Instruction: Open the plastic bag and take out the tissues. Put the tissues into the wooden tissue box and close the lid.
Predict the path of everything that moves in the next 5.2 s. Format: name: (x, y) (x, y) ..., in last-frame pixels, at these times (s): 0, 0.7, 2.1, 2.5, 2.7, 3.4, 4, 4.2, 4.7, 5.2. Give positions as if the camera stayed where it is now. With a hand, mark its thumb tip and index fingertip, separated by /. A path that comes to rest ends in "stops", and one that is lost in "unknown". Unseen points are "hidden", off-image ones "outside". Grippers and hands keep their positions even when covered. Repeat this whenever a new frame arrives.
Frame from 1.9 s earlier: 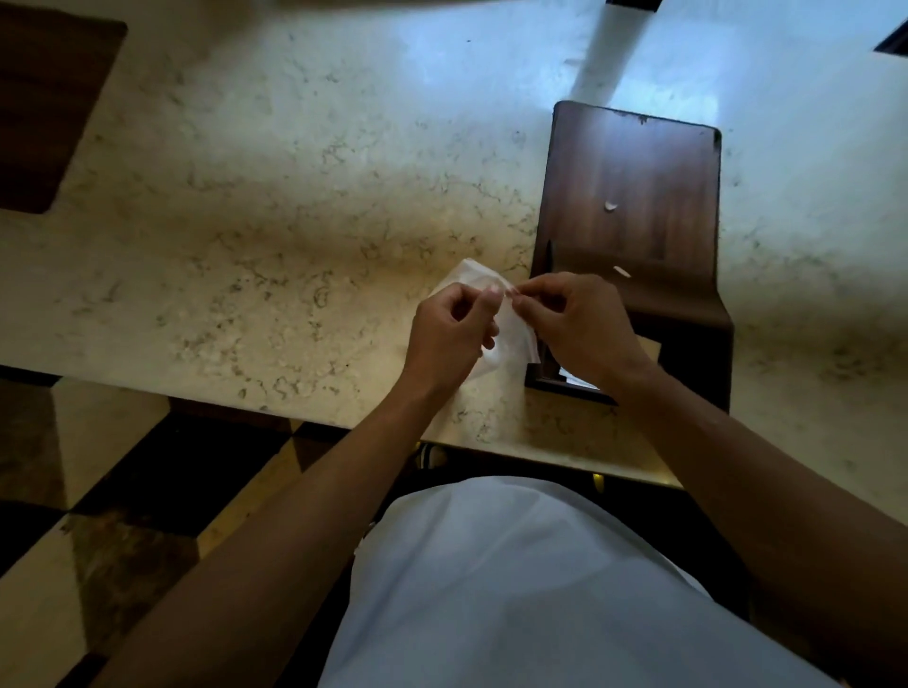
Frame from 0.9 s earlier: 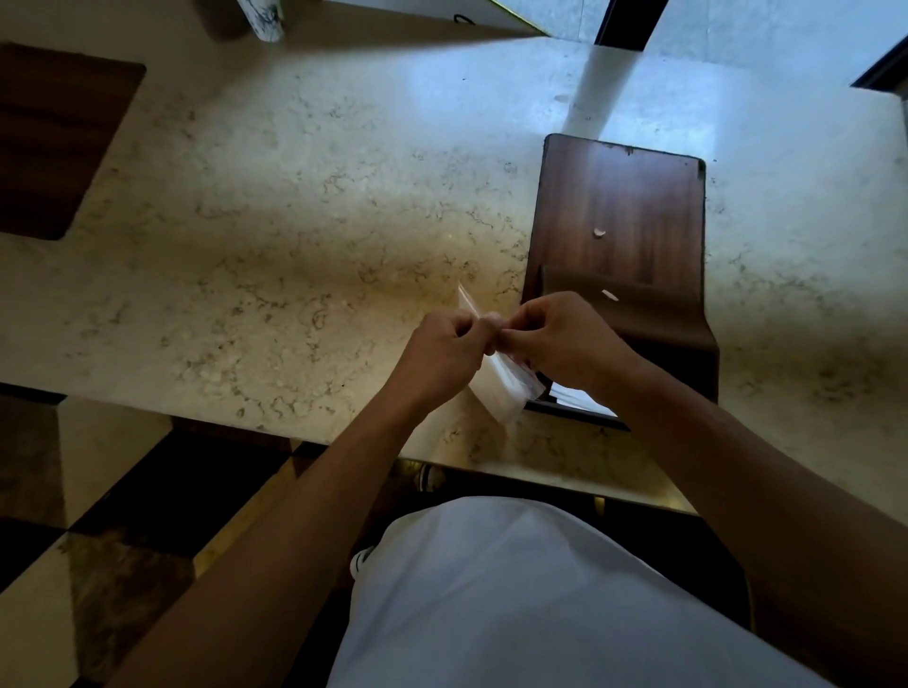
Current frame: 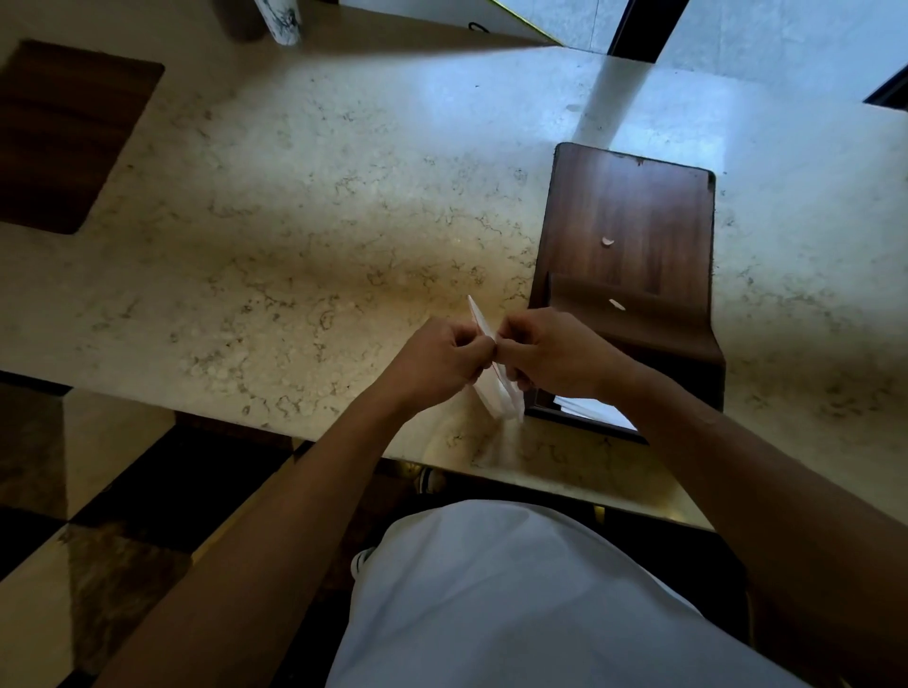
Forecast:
clear plastic zip bag: (497, 372) (497, 376) (510, 347) (512, 352) (518, 355) (521, 376) (513, 369) (481, 351) (427, 343) (435, 363)
stack of white tissues: (498, 389) (491, 382) (497, 357) (484, 360) (488, 362) (500, 380) (529, 365) (553, 347) (582, 333) (564, 357)
left hand: (488, 340)/(489, 371) (453, 359)/(423, 374) (464, 326)/(437, 331) (476, 352)/(480, 337) (480, 354)/(484, 334) (493, 368)/(493, 350) (471, 360)/(469, 348) (440, 350)/(439, 342) (384, 355)/(385, 357) (421, 389)/(423, 403)
right hand: (487, 343)/(495, 359) (540, 335)/(559, 343) (539, 350)/(539, 317) (570, 352)/(561, 336) (567, 362)/(558, 352) (543, 379)/(535, 351) (574, 367)/(568, 349) (590, 344)/(585, 327) (615, 336)/(613, 321) (596, 362)/(597, 346)

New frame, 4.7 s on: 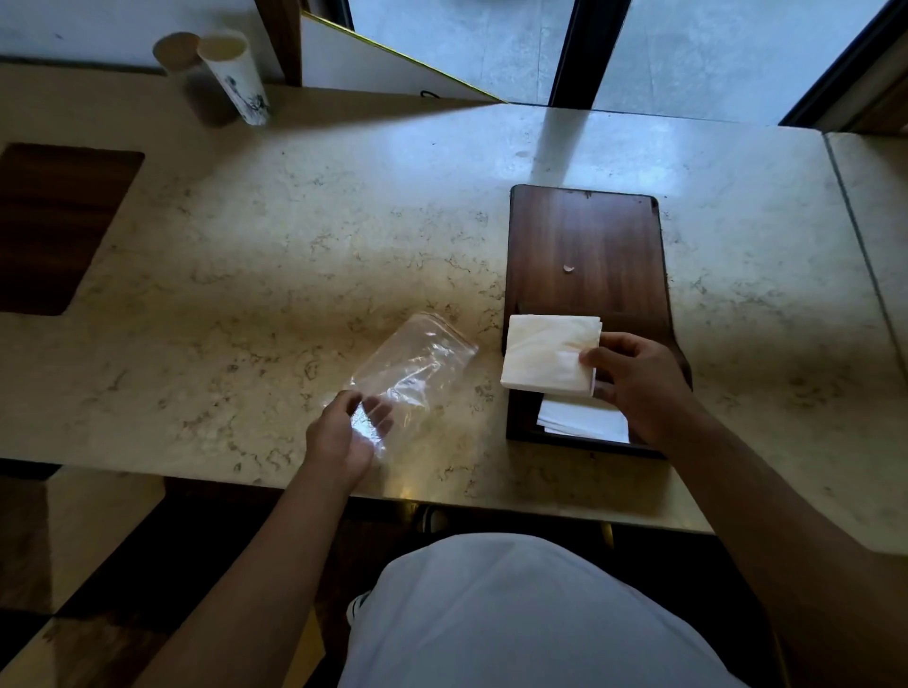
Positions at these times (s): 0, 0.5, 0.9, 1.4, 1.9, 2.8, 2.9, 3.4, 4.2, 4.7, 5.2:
clear plastic zip bag: (409, 380) (416, 398) (427, 406) (483, 388) stops
stack of white tissues: (550, 355) (538, 379) (533, 389) (575, 416) (608, 400) (592, 404) (592, 405) (600, 401) (600, 401) (600, 401) hidden
left hand: (368, 397)/(369, 398) (407, 426)/(411, 440) (410, 440)/(434, 484) (536, 362)/(561, 389) (574, 386)/(568, 375) (559, 390)/(549, 388) (560, 391)/(549, 388) (540, 337)/(541, 342) (518, 303)/(531, 310) (521, 326)/(526, 338) (511, 388)/(518, 389)
right hand: (581, 354)/(579, 340) (567, 380)/(567, 365) (563, 390)/(563, 375) (614, 414)/(602, 402) (636, 402)/(633, 392) (620, 406)/(632, 395) (621, 407)/(637, 395) (686, 351)/(680, 350) (708, 343)/(703, 334) (725, 353)/(714, 361) (705, 400)/(701, 408)

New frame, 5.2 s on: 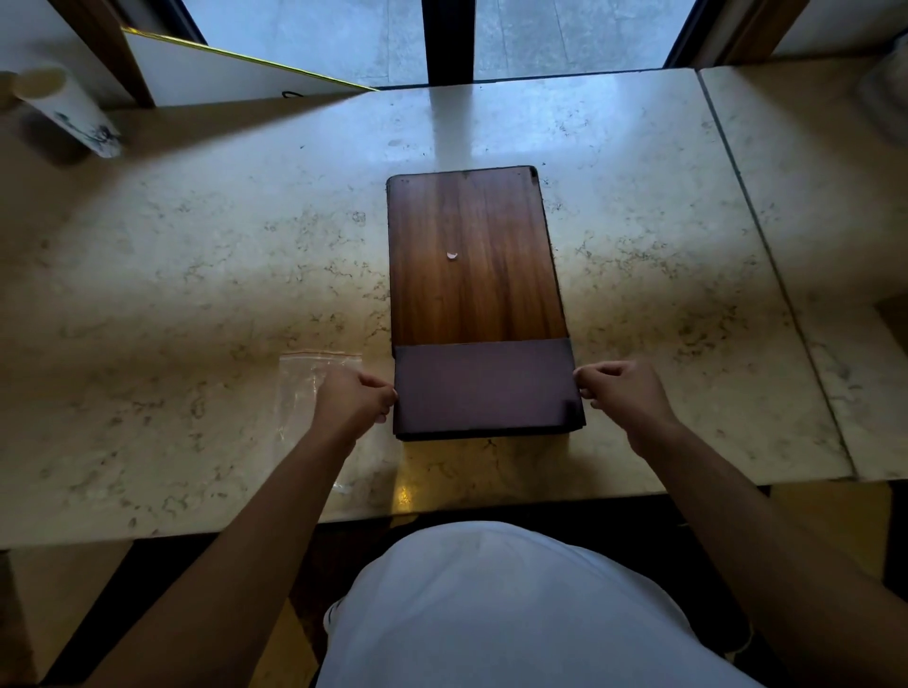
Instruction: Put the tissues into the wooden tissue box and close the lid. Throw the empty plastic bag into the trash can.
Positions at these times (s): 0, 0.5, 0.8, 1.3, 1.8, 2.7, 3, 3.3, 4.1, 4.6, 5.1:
clear plastic zip bag: (302, 409) (302, 409) (302, 409) (302, 409) (302, 409) (302, 409) (302, 409) (302, 409) (270, 429) (249, 412) (311, 400)
wooden tissue box with hinged lid: (487, 390) (486, 390) (487, 389) (482, 370) (478, 374) (479, 393) (481, 393) (487, 388) stops
left hand: (387, 394)/(394, 394) (395, 379)/(396, 394) (400, 341)/(410, 380) (363, 316)/(401, 348) (392, 388)/(383, 373) (396, 417)/(387, 395) (379, 402)/(368, 377) (323, 395)/(313, 379) (274, 422)/(262, 417) (259, 407)/(258, 416) (305, 408)/(319, 409)
right hand: (577, 372)/(572, 380) (579, 370)/(572, 388) (577, 334)/(562, 369) (602, 303)/(564, 344) (557, 378)/(568, 347) (563, 407)/(571, 374) (551, 362)/(558, 341) (475, 338)/(478, 323) (325, 415)/(351, 387) (332, 398)/(327, 398) (391, 373)/(384, 366)

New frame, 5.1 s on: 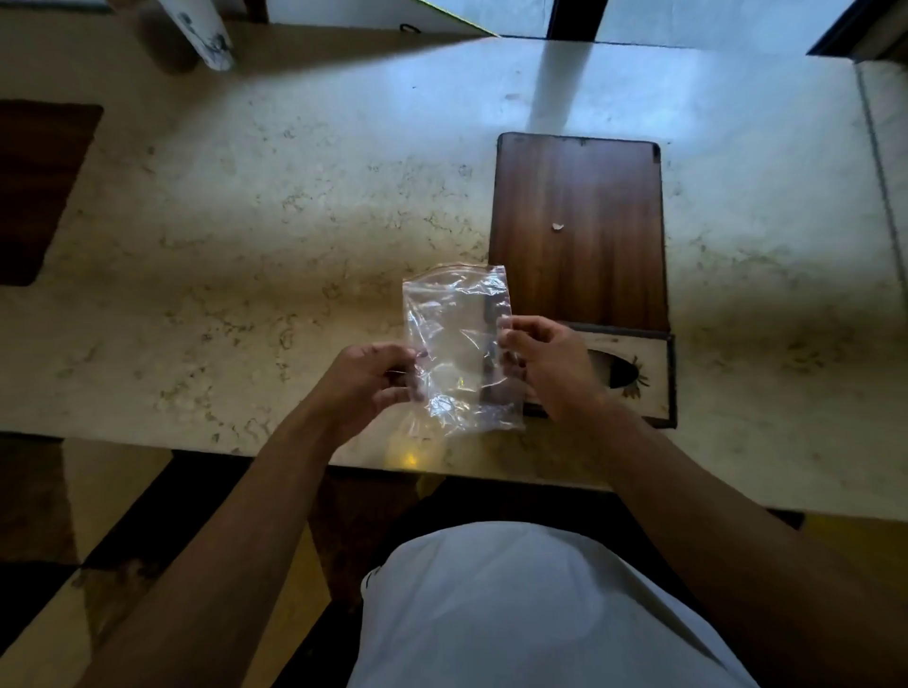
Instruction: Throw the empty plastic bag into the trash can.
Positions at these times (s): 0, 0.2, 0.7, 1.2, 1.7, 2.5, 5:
clear plastic zip bag: (460, 349) (580, 394) outside outside outside outside (771, 620)
left hand: (413, 357)/(424, 360) (475, 368)/(485, 365) (627, 435)/(640, 437) (812, 529)/(853, 549) outside outside (730, 576)/(717, 565)
right hand: (505, 336)/(498, 328) (569, 359)/(564, 347) (743, 474)/(745, 445) outside outside outside unknown

